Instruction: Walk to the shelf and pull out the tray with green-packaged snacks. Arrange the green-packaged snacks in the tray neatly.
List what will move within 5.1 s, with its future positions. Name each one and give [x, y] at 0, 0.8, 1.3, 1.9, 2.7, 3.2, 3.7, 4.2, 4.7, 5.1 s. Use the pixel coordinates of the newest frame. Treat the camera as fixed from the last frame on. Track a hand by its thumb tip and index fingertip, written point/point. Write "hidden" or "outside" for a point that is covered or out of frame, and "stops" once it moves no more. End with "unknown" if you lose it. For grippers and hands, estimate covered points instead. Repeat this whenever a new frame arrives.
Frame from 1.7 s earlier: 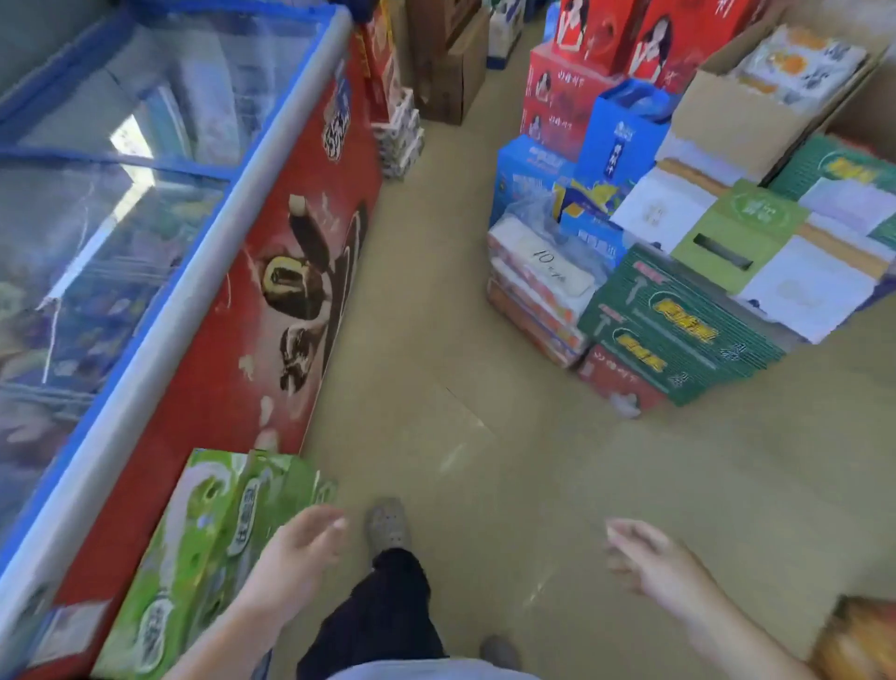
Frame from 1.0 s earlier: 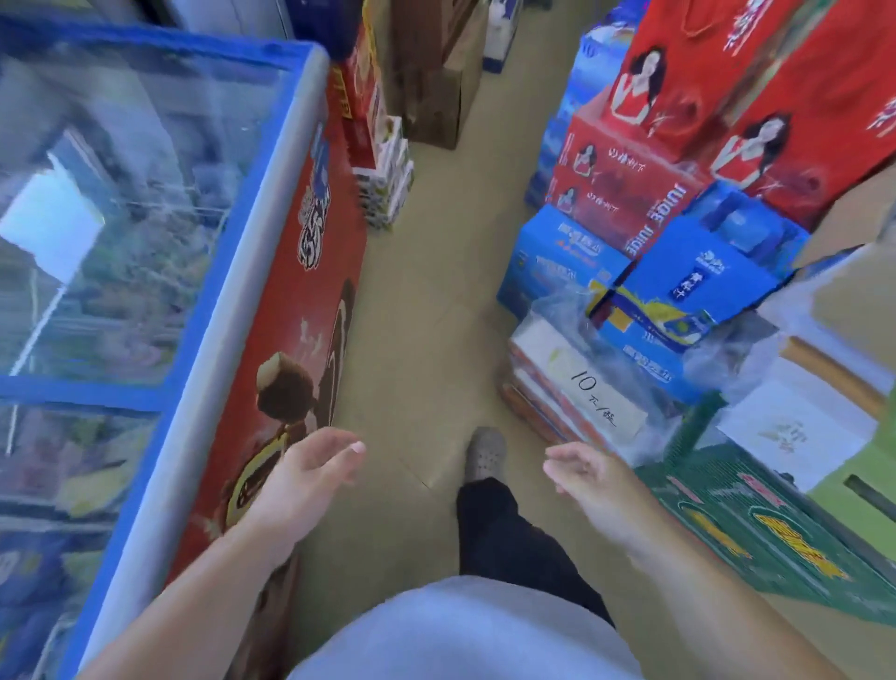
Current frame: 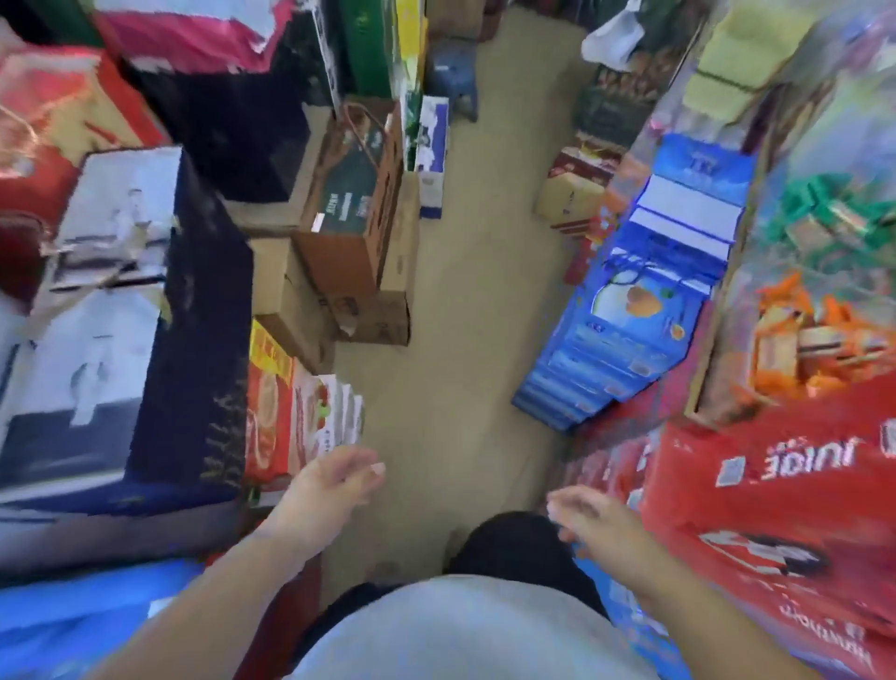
clear plastic tray of green snacks: [829, 231] [829, 231] [829, 231] [829, 225] [846, 224] stops
left hand: [377, 462]/[380, 459] [571, 137]/[571, 142] [730, 126]/[739, 130] [761, 164]/[793, 172] [757, 148]/[796, 156] [774, 145]/[795, 159] [788, 154]/[807, 168] [795, 138]/[808, 147] [801, 134]/[801, 145] [806, 133]/[799, 148]
right hand: [547, 510]/[544, 512] [653, 190]/[647, 201] [701, 229]/[696, 242] [764, 195]/[777, 223] [805, 148]/[819, 160] [796, 157]/[785, 197] [816, 148]/[800, 155] [783, 171]/[781, 177] [796, 177]/[789, 188] [787, 198]/[796, 206]

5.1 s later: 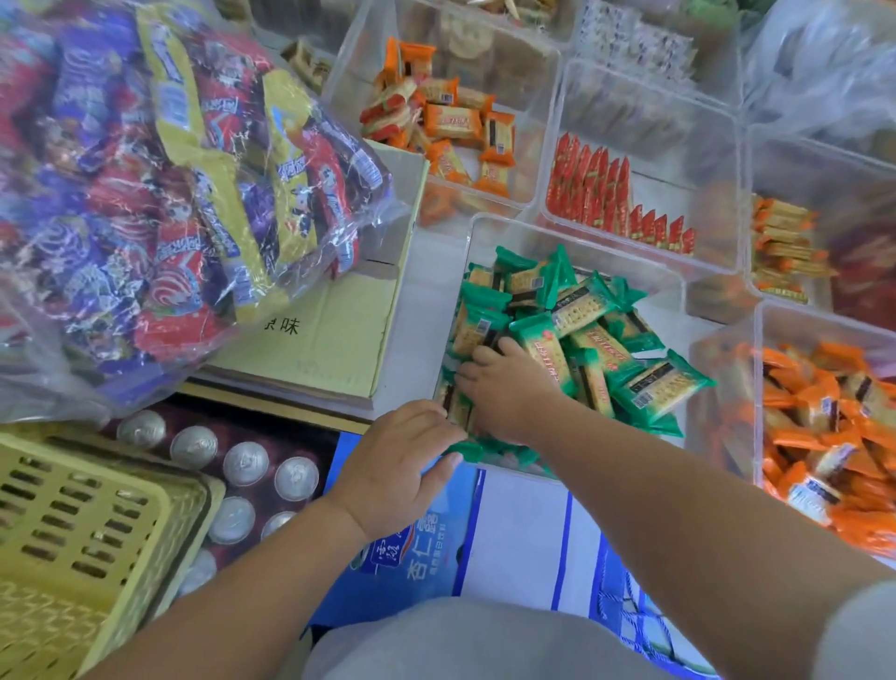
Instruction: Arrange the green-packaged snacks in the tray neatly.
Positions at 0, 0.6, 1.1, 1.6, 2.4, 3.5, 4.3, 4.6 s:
left hand: [454, 448]/[455, 438] [457, 451]/[461, 438] [454, 456]/[463, 435] [460, 464]/[465, 431] [478, 462]/[473, 421] [456, 466]/[460, 442] [446, 468]/[464, 414] [446, 468]/[472, 426]
right hand: [473, 405]/[457, 376] [482, 405]/[464, 389] [463, 406]/[451, 370] [471, 402]/[456, 395] [491, 408]/[487, 372] [479, 410]/[477, 399] [480, 408]/[448, 375] [475, 410]/[442, 371]

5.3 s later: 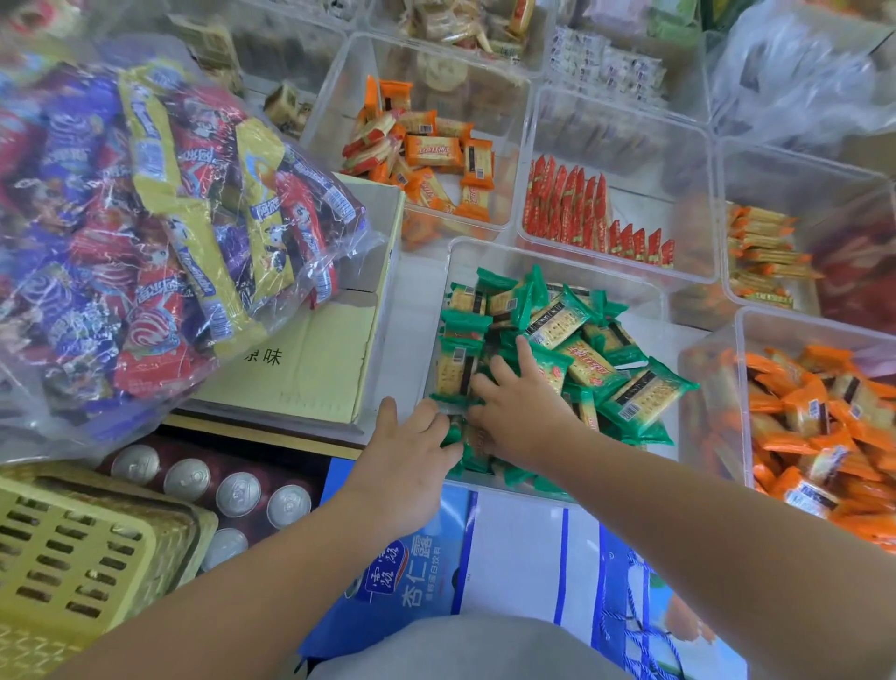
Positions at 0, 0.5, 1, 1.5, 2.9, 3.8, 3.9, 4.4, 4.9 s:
green-wrapped cracker packet: [454, 367] [454, 367] [454, 367] [454, 367] [454, 367] [456, 392] [457, 391] [496, 405] hidden
left hand: [436, 473]/[454, 433] [445, 483]/[476, 427] [446, 486]/[468, 432] [449, 487]/[468, 433] [446, 476]/[470, 430] [432, 496]/[442, 441] [437, 493]/[444, 439] [501, 481]/[453, 394] [498, 479]/[449, 401]
right hand: [477, 431]/[468, 403] [557, 479]/[535, 409] [560, 337]/[565, 307] [549, 348]/[575, 281] [471, 392]/[482, 380] [447, 391]/[439, 381] [448, 388]/[438, 381] [486, 426]/[490, 410] [495, 394]/[479, 384]

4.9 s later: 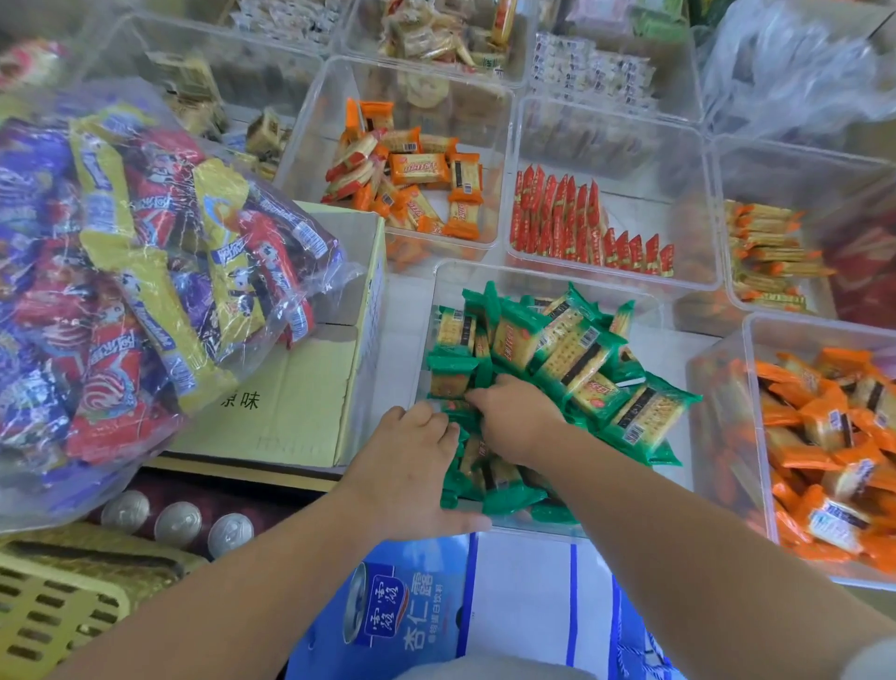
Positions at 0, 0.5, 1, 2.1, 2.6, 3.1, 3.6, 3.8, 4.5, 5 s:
green-wrapped cracker packet: [454, 329] [454, 329] [454, 329] [454, 329] [454, 329] [454, 329] [454, 329] [454, 329] [459, 319] [609, 300]
left hand: [493, 517]/[443, 429] [491, 514]/[441, 433] [490, 513]/[443, 428] [491, 509]/[444, 438] [492, 508]/[451, 434] [499, 516]/[462, 406] [495, 521]/[460, 413] [495, 516]/[459, 414] [491, 520]/[459, 412] [492, 523]/[466, 409]
right hand: [491, 419]/[475, 409] [476, 411]/[466, 384] [476, 402]/[461, 378] [441, 393]/[429, 374] [464, 385]/[478, 376] [481, 393]/[482, 405] [449, 375]/[434, 341] [467, 392]/[454, 313] [466, 342]/[460, 303] [611, 342]/[620, 289]

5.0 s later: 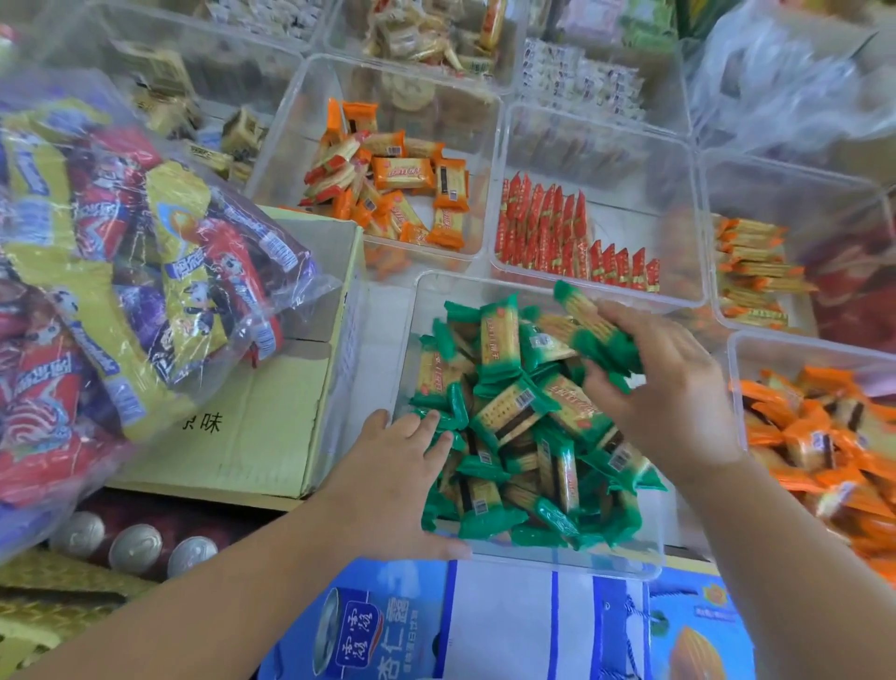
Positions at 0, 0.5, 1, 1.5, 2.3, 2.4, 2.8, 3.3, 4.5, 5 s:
left hand: [471, 552]/[447, 427] [472, 549]/[444, 430] [469, 546]/[436, 436] [476, 545]/[438, 437] [474, 545]/[443, 435] [474, 546]/[443, 435] [476, 547]/[447, 431] [480, 508]/[449, 415] [463, 457]/[436, 379] [461, 457]/[449, 373]
right hand: [597, 362]/[606, 309] [487, 371]/[493, 332] [423, 342]/[433, 357] [458, 348]/[449, 340] [442, 365]/[434, 329] [441, 369]/[435, 329] [430, 384]/[430, 345] [465, 430]/[438, 367] [472, 349]/[464, 301] [478, 361]/[455, 342]

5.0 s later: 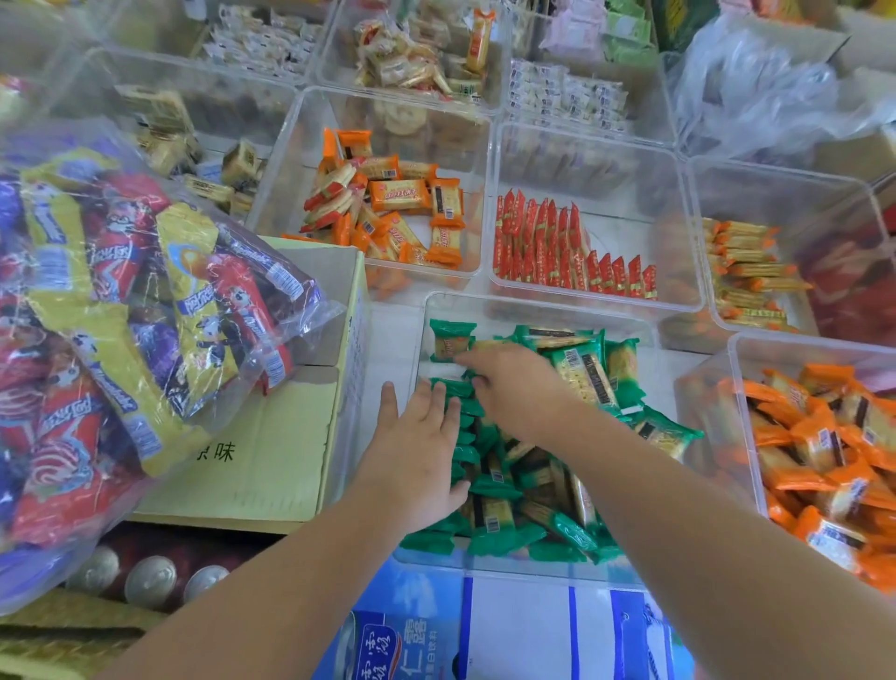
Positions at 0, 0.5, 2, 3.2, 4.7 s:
green-wrapped cracker packet: [584, 376] [578, 390] [445, 371] [443, 371] hidden
left hand: [471, 473]/[454, 390] [471, 473]/[445, 394] [471, 474]/[449, 395] [470, 473]/[448, 395] [489, 383]/[466, 342]
right hand: [483, 376]/[459, 359] [563, 387]/[583, 338] [456, 361]/[455, 360] [463, 360]/[450, 350] [527, 324]/[539, 295]

